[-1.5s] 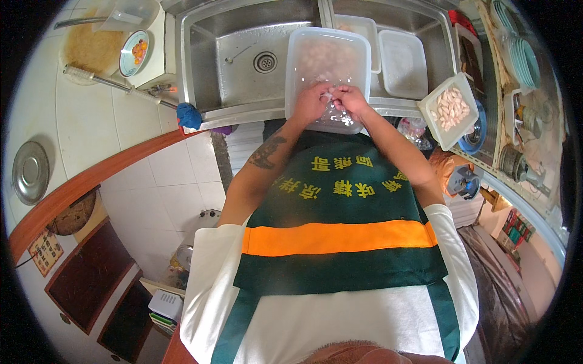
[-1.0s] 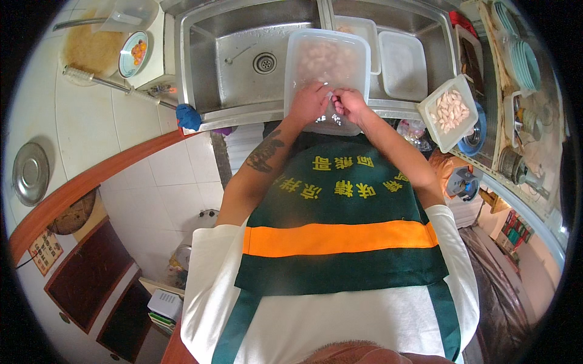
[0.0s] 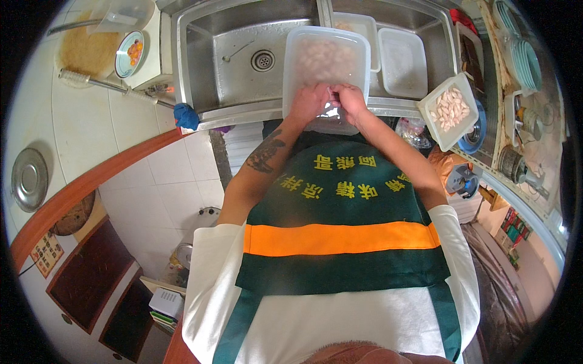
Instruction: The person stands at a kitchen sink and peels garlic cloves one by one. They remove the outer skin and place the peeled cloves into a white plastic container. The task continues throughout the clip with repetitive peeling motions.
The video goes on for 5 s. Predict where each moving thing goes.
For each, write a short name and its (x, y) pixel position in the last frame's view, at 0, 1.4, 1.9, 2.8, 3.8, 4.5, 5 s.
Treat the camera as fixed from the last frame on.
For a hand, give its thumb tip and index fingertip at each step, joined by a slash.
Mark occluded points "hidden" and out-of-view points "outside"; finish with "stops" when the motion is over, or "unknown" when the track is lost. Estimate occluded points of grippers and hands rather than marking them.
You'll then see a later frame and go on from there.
left hand: (327, 93)/(326, 87) (328, 93)/(327, 91) (329, 92)/(329, 89) (329, 92)/(329, 88) (329, 92)/(329, 88) (317, 81)/(318, 73) (327, 97)/(329, 89)

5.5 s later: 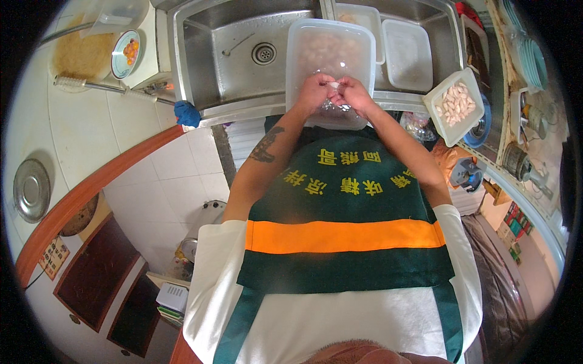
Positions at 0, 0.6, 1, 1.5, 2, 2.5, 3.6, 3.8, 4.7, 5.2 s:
left hand: (333, 82)/(334, 85) (329, 79)/(328, 82) (328, 79)/(329, 73) (327, 79)/(328, 74) (326, 79)/(330, 74) (322, 79)/(322, 72) (328, 83)/(330, 76) (323, 82)/(329, 73) (327, 87)/(321, 69) (318, 86)/(318, 77)
right hand: (338, 88)/(333, 87) (330, 91)/(328, 93) (335, 80)/(335, 78) (336, 81)/(332, 83) (336, 85)/(330, 83) (339, 80)/(337, 78) (338, 80)/(334, 84) (337, 79)/(333, 81) (337, 91)/(335, 79) (356, 86)/(352, 79)

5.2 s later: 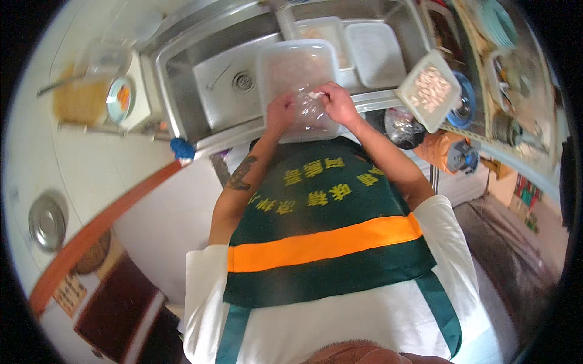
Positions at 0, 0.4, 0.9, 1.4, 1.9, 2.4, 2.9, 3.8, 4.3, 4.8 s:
right hand: (326, 96)/(321, 91) (392, 91)/(396, 80) (304, 103)/(305, 102) (306, 94)/(303, 94) (304, 96)/(305, 102) (306, 103)/(304, 103) (307, 101)/(305, 101) (303, 104)/(303, 106) (309, 102)/(307, 99) (309, 104)/(307, 98)

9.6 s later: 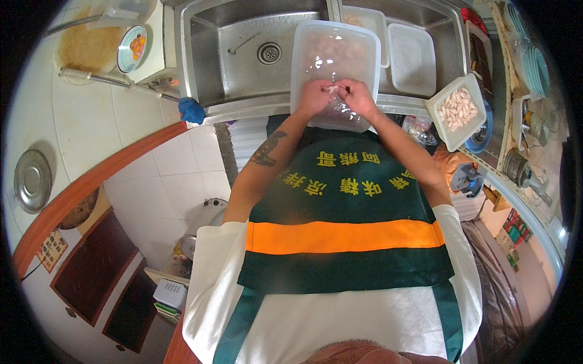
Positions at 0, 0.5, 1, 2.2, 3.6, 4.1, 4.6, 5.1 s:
garlic clove: (332, 89) (357, 67) hidden hidden hidden hidden hidden hidden
garlic clove: hidden hidden hidden (331, 92) (339, 90) (339, 81) hidden hidden
left hand: (330, 93)/(332, 88) (332, 70)/(330, 63) (329, 75)/(332, 69) (331, 93)/(332, 88) (326, 91)/(328, 87) (323, 88)/(324, 83) (322, 83)/(323, 77) (327, 91)/(328, 84)
right hand: (340, 90)/(337, 87) (362, 70)/(363, 72) (376, 77)/(373, 76) (338, 91)/(335, 92) (343, 97)/(338, 86) (344, 83)/(343, 78) (445, 101)/(436, 98) (332, 87)/(329, 86)

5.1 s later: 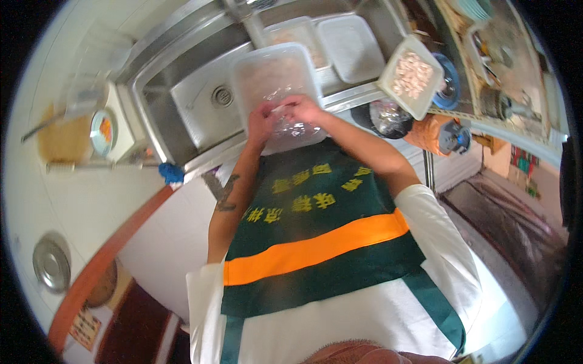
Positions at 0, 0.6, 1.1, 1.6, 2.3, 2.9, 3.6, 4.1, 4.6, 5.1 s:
right hand: (283, 109)/(280, 108) (290, 112)/(285, 111) (293, 108)/(289, 109) (293, 110)/(289, 112) (292, 108)/(288, 104) (292, 110)/(287, 104) (292, 115)/(285, 109) (292, 108)/(292, 105) (390, 73)/(376, 70) (279, 114)/(277, 116)

